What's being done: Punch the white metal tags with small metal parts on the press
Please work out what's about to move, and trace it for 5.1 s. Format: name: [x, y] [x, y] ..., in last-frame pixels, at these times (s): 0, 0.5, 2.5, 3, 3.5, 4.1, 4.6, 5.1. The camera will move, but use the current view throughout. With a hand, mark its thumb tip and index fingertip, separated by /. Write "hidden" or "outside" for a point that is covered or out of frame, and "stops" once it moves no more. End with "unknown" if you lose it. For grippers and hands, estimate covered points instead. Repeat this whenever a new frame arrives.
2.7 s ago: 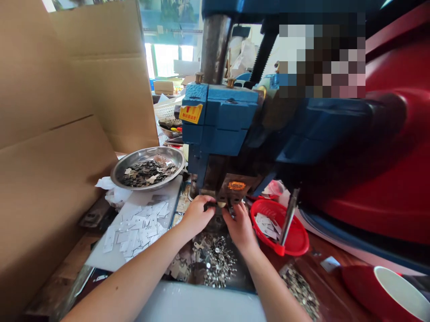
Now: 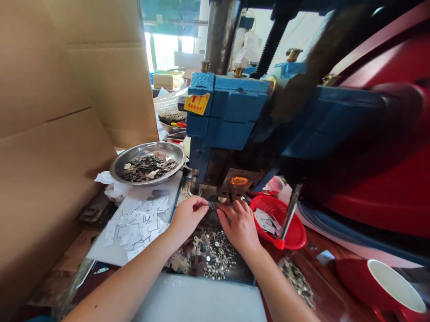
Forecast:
white metal tag: [218, 206] [218, 206] [218, 206] [218, 206] [218, 206] [223, 202] [260, 218] hidden
small flat metal part: [212, 206] [197, 200] [216, 207] [216, 207] [216, 207] hidden hidden hidden
left hand: [206, 207]/[208, 205] [196, 200]/[196, 198] [176, 218]/[181, 218] [183, 213]/[184, 218] [174, 214]/[176, 208] [174, 221]/[178, 219] unknown
right hand: [220, 209]/[217, 205] [220, 218]/[218, 209] [281, 243]/[266, 237] [282, 245]/[268, 235] [261, 224]/[255, 219] [231, 204]/[231, 207] [262, 228]/[263, 224] [217, 240]/[214, 245]

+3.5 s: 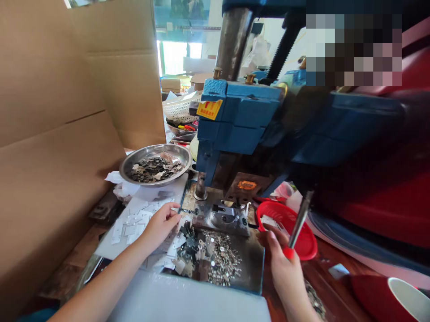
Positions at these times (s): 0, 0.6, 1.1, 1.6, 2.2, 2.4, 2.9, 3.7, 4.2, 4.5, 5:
white metal tag: [224, 210] [229, 206] [267, 225] hidden hidden hidden hidden hidden hidden hidden hidden
white metal tag: hidden hidden hidden hidden hidden hidden hidden hidden [214, 236] [223, 210] [225, 205]
left hand: [180, 216]/[181, 211] [179, 223]/[183, 221] unknown
right hand: [269, 232]/[262, 225] [237, 209]/[237, 212] [269, 236]/[270, 231] [222, 245]/[219, 250] [230, 209]/[227, 210] [226, 219]/[222, 209] [224, 230]/[218, 222] [195, 230]/[187, 221] [220, 243]/[214, 229] [230, 215]/[226, 213] [230, 207]/[228, 203]

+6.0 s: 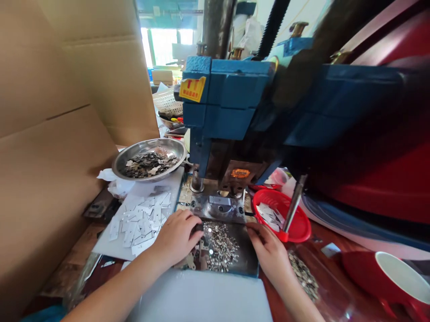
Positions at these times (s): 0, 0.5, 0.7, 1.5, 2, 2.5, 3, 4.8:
small flat metal part: hidden hidden hidden hidden hidden [197, 232] [216, 203] [219, 200]
left hand: [202, 230]/[202, 224] [204, 231]/[204, 232] [212, 236]/[214, 233] [217, 241]/[217, 241] [185, 220]/[189, 222] [195, 234]/[195, 234] [211, 202]/[213, 202] [190, 203]/[194, 200]
right hand: [250, 229]/[245, 226] [236, 222]/[232, 220] [237, 219]/[234, 219] [223, 200]/[221, 200] [221, 206]/[218, 201] [220, 214]/[219, 201] [230, 209]/[226, 198] [283, 234]/[272, 223]

